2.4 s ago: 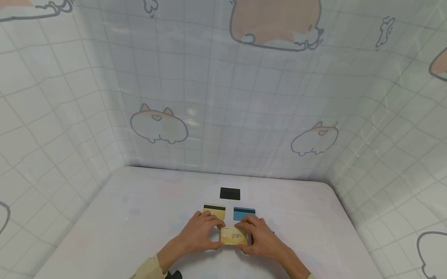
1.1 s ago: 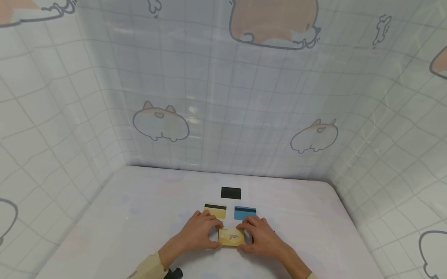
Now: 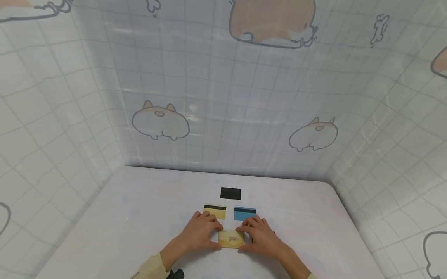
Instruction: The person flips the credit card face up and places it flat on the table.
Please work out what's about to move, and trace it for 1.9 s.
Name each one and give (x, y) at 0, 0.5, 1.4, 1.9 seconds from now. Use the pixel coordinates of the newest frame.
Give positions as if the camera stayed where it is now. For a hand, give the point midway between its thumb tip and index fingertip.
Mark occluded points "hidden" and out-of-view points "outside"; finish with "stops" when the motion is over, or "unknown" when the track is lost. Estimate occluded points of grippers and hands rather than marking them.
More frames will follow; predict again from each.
left hand: (216, 242) (216, 243) (214, 239) (204, 233)
right hand: (230, 243) (230, 244) (229, 244) (223, 237)

